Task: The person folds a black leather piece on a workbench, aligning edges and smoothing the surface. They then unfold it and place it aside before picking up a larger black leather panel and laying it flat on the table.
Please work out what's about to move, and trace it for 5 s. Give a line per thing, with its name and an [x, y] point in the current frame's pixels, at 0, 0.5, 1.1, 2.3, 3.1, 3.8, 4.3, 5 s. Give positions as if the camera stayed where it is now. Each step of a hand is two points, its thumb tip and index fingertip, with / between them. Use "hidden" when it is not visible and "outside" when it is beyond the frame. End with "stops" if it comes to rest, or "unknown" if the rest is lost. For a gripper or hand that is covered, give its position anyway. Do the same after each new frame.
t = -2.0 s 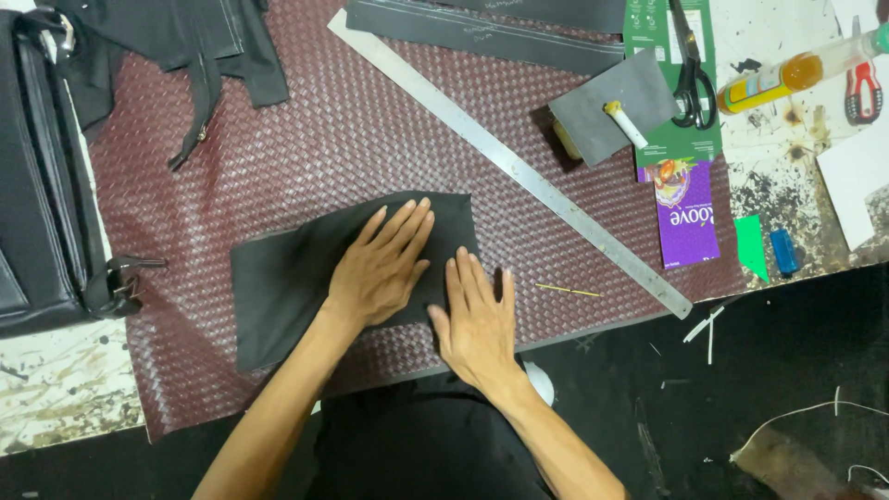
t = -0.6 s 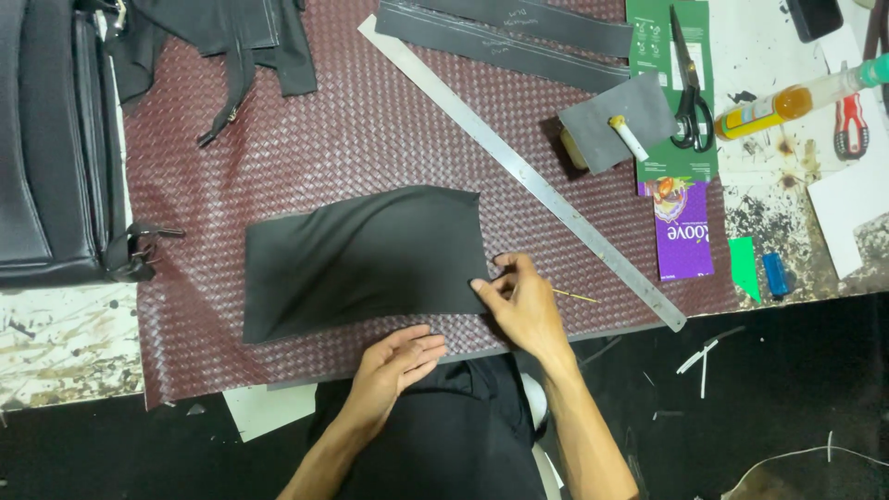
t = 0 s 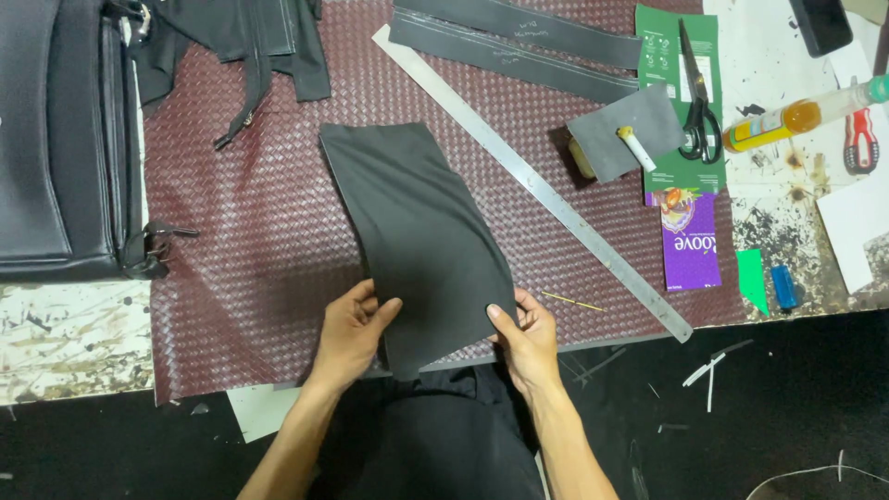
left hand: [393, 303]/[392, 283] [363, 293]/[347, 282] [368, 293]/[361, 267] [372, 237]/[369, 206] [407, 224]/[379, 186] [406, 203]/[378, 159] [448, 204]/[413, 145] [437, 205]/[435, 189]
right hand: [489, 309]/[496, 294] [461, 293]/[477, 276] [467, 286]/[477, 280] [452, 186]/[472, 177] [436, 156]/[465, 138] [448, 133]/[483, 104] [461, 219]/[477, 198] [454, 132]/[467, 112]

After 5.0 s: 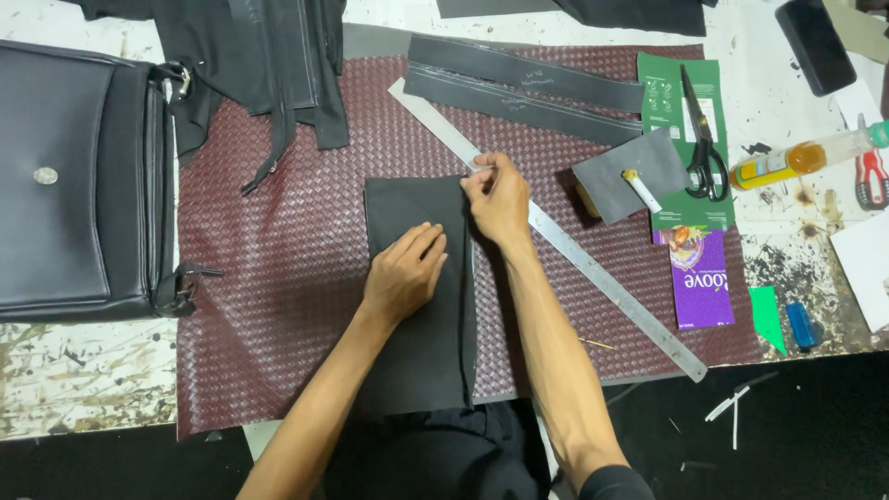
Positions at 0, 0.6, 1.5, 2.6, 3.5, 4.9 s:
left hand: [448, 252]/[446, 236] [463, 267]/[470, 213] [312, 343]/[308, 317] [288, 376]/[297, 367] [294, 370]/[303, 358] [295, 369]/[303, 357]
right hand: [464, 181]/[476, 162] [440, 330]/[446, 298] [500, 371]/[513, 320] [508, 326]/[512, 324] [554, 345]/[556, 342] [539, 302]/[529, 297]

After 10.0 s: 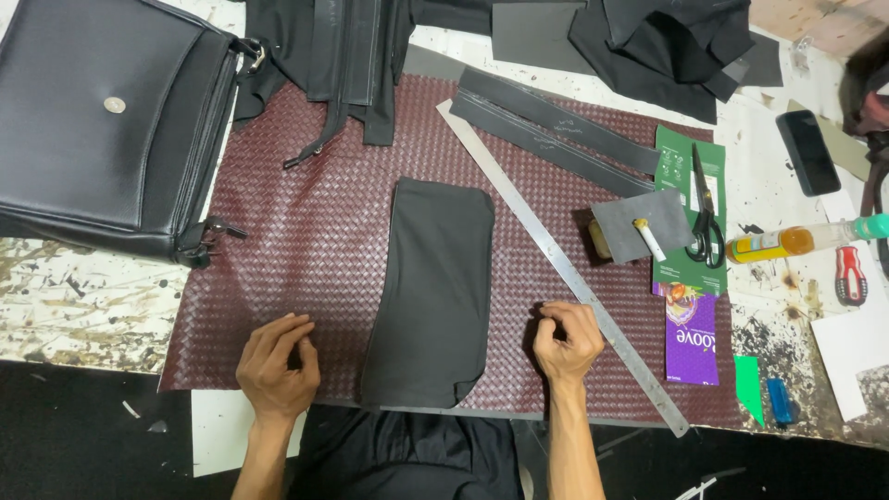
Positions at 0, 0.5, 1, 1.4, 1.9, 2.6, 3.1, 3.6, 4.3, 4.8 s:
black leather panel with grey backing: [432, 292] [432, 292] [432, 292] [434, 292] [439, 372] [449, 333] [442, 331] [446, 309] [422, 301] [421, 301]
left hand: [301, 335]/[310, 323] [300, 335]/[311, 323] [309, 334]/[315, 322] [384, 368]/[365, 331] [356, 350]/[369, 326] [366, 328]/[364, 297] [329, 340]/[324, 313] [392, 356]/[368, 317] [507, 366]/[505, 361] [500, 357]/[499, 354]
right hand: [558, 316]/[543, 312] [558, 316]/[543, 312] [545, 330]/[561, 307] [467, 373]/[492, 340] [552, 337]/[554, 318] [555, 353]/[549, 337] [541, 369]/[555, 353] [543, 359]/[549, 354] [530, 358]/[528, 347] [509, 358]/[504, 352]

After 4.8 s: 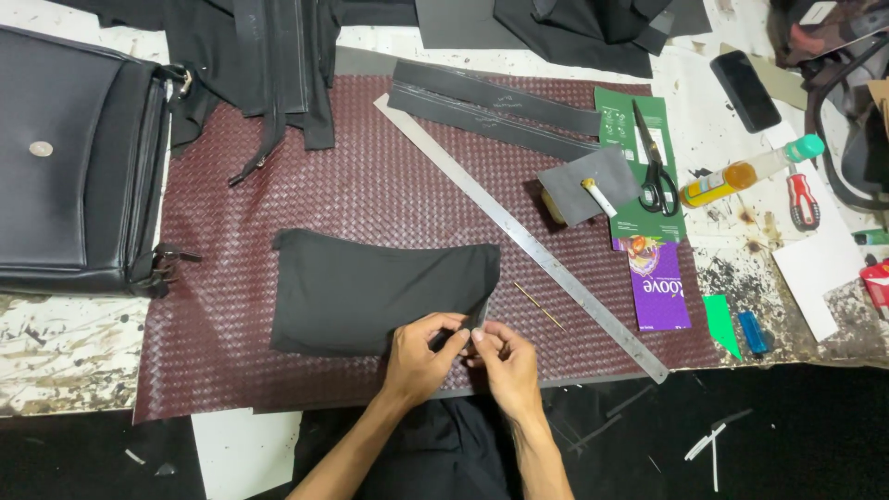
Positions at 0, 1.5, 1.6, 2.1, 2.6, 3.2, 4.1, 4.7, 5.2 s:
black leather panel with grey backing: [383, 293] [431, 297] [421, 302] [413, 305] [426, 299] [439, 279] [427, 267] [431, 256] [414, 263]
left hand: [464, 333]/[464, 330] [413, 280]/[413, 275] [421, 290]/[423, 287] [459, 358]/[433, 315] [383, 303]/[388, 289] [364, 275]/[369, 267] [412, 316]/[411, 315] [324, 285]/[328, 281] [365, 331]/[320, 280]
right hand: [476, 333]/[472, 329] [567, 322]/[527, 311] [506, 331]/[512, 331] [459, 334]/[489, 318] [463, 326]/[506, 297] [499, 293]/[523, 284] [435, 319]/[471, 290] [475, 306]/[510, 276] [457, 327]/[509, 288]

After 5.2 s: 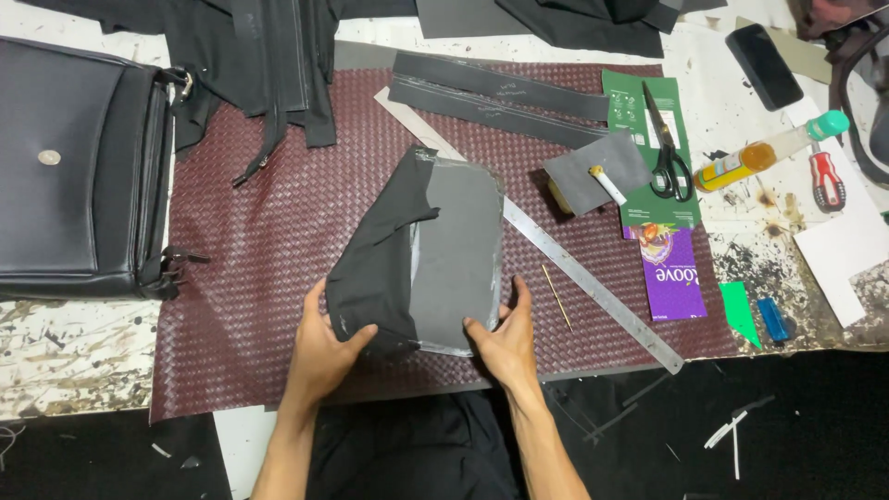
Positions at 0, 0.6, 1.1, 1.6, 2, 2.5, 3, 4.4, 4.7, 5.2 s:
black leather panel with grey backing: [420, 257] [415, 250] [413, 224] [410, 223] [408, 224] [398, 228] [382, 229] stops
left hand: [372, 327]/[326, 277] [344, 315]/[308, 276] [328, 287]/[295, 253] [334, 281]/[289, 246] [336, 280]/[293, 255] [310, 282]/[271, 255] [352, 262]/[331, 230] [375, 239]/[346, 234] [371, 236]/[353, 239] [363, 237]/[348, 242]
right hand: [464, 321]/[517, 280] [481, 305]/[529, 265] [482, 277]/[531, 237] [475, 281]/[525, 236] [426, 293]/[422, 255] [424, 303]/[422, 282] [394, 278]/[388, 254] [391, 276]/[395, 257] stops

